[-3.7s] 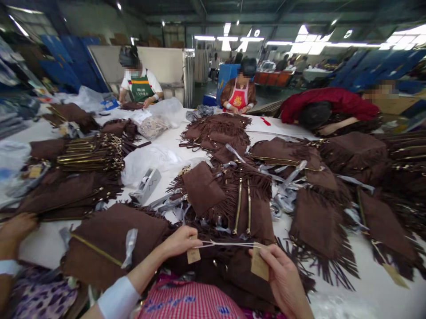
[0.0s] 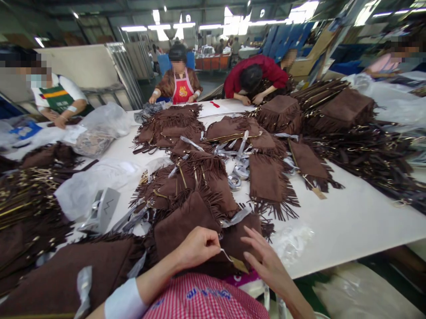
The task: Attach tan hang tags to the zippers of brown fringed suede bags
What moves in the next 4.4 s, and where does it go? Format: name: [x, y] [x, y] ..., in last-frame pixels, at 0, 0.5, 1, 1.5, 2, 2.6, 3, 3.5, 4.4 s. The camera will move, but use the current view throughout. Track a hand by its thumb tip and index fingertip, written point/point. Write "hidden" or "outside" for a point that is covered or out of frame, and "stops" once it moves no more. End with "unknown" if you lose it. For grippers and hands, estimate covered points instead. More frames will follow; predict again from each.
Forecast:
tan hang tag: [238, 264] [232, 249] [229, 250] hidden hidden hidden hidden hidden hidden
brown fringed suede bag: [185, 226] [184, 222] [183, 220] [180, 223] stops
left hand: [218, 250]/[218, 256] [220, 227]/[219, 232] [218, 221]/[218, 224] [216, 220]/[218, 224] [217, 221]/[218, 224] [215, 221]/[216, 225] [213, 219]/[215, 226] [207, 206]/[207, 213] [215, 216]/[215, 222]
right hand: [243, 254]/[243, 244] [228, 231]/[229, 240] [228, 222]/[222, 224] [228, 227]/[225, 235] [226, 226]/[224, 235] [221, 224]/[215, 223] [220, 228]/[217, 231] [226, 222]/[220, 221] [220, 220]/[218, 228]

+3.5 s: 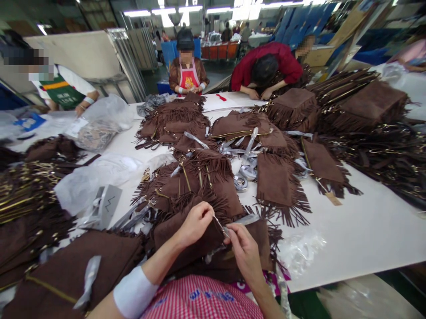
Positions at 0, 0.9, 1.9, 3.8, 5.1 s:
tan hang tag: hidden hidden [227, 227] [114, 314] hidden
tan hang tag: hidden hidden hidden [192, 278] [218, 256]
brown fringed suede bag: [180, 230] [179, 231] [180, 228] [91, 291] [67, 297]
left hand: [212, 212]/[212, 219] [220, 223]/[220, 230] [215, 229]/[216, 221] [35, 287]/[23, 283] [180, 244]/[181, 254]
right hand: [232, 230]/[226, 228] [225, 228]/[223, 237] [227, 229]/[224, 229] [207, 268]/[202, 270] [219, 261]/[219, 266]

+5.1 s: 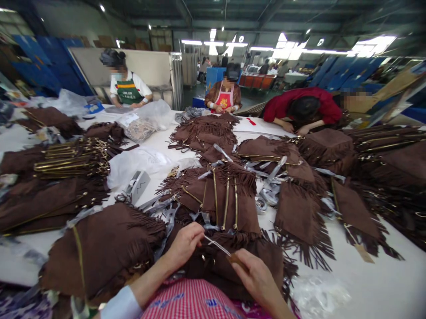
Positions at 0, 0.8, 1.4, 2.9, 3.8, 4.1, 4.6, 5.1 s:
brown fringed suede bag: [246, 259] [241, 265] [241, 264] [238, 246] [240, 255] [239, 255] [237, 256] [236, 253]
left hand: [204, 235]/[203, 245] [210, 235]/[209, 238] [229, 247]/[227, 255] [187, 261]/[198, 249] [192, 269]/[189, 273] [189, 271]/[191, 264] [184, 274]/[186, 270] [181, 272]/[185, 270]
right hand: [235, 264]/[235, 269] [249, 262]/[247, 276] [249, 295]/[244, 299] [253, 271]/[248, 268] [203, 264]/[202, 274] [202, 265]/[202, 274] [195, 272]/[198, 279] [194, 270]/[198, 278]

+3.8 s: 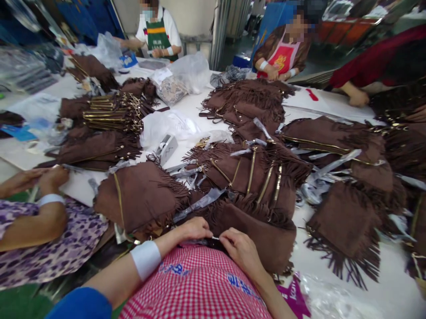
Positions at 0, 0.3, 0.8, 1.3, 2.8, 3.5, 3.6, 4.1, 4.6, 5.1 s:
tan hang tag: hidden hidden hidden hidden hidden hidden hidden hidden [217, 210] [211, 220]
left hand: [210, 235]/[206, 238] [207, 236]/[209, 230] [202, 237]/[205, 234] [200, 235]/[204, 235] [206, 231]/[208, 234] [212, 222]/[213, 225] [211, 226]/[212, 230] [209, 225]/[209, 224] [198, 219]/[198, 220] [205, 220]/[202, 220]
right hand: [223, 236]/[220, 243] [221, 236]/[219, 243] [214, 239]/[215, 246] [213, 238]/[216, 245] [213, 237]/[213, 242] [215, 221]/[212, 227] [214, 221]/[212, 224] [214, 220]/[216, 215] [224, 223]/[220, 212] [216, 221]/[211, 220]

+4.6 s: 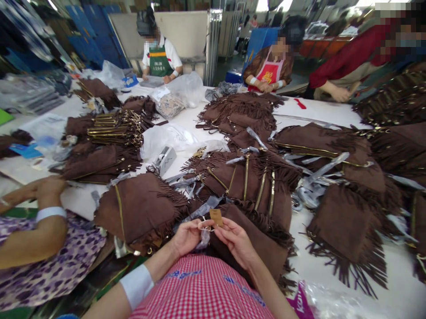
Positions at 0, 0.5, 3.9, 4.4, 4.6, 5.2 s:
tan hang tag: [216, 217] [210, 227] hidden hidden hidden hidden
brown fringed suede bag: [254, 241] [255, 241] hidden hidden hidden [150, 201]
tan hang tag: hidden hidden hidden [195, 149] [198, 144] [263, 243]
tan hang tag: hidden hidden hidden [197, 149] [197, 145] [269, 247]
left hand: [197, 227]/[197, 229] [204, 228]/[202, 228] [195, 153]/[196, 154] [192, 146]/[192, 149] [195, 142]/[194, 144] [239, 225]/[238, 229]
right hand: [222, 230]/[218, 220] [215, 229]/[210, 228] unknown

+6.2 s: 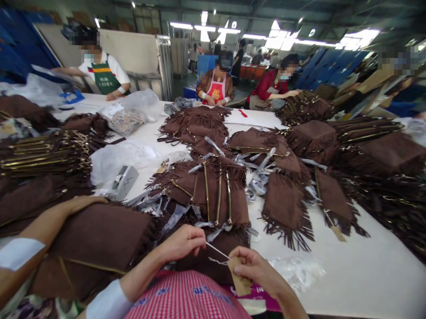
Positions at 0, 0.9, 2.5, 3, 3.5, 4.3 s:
brown fringed suede bag: [237, 200] [237, 200] [239, 205] [219, 203] [222, 228] [191, 246]
tan hang tag: [237, 270] [198, 247] [244, 249] hidden hidden [225, 235]
tan hang tag: [242, 284] [270, 251] [264, 246] stops
left hand: [206, 241]/[204, 249] [202, 240]/[200, 250] [240, 183]/[236, 184] [194, 195]/[194, 197] [179, 216]/[181, 222] [185, 215]/[194, 204]
right hand: [233, 269]/[232, 260] [262, 238]/[262, 236] [249, 233]/[244, 240] [249, 234]/[244, 234] [238, 223]/[236, 231] [220, 221]/[218, 225]

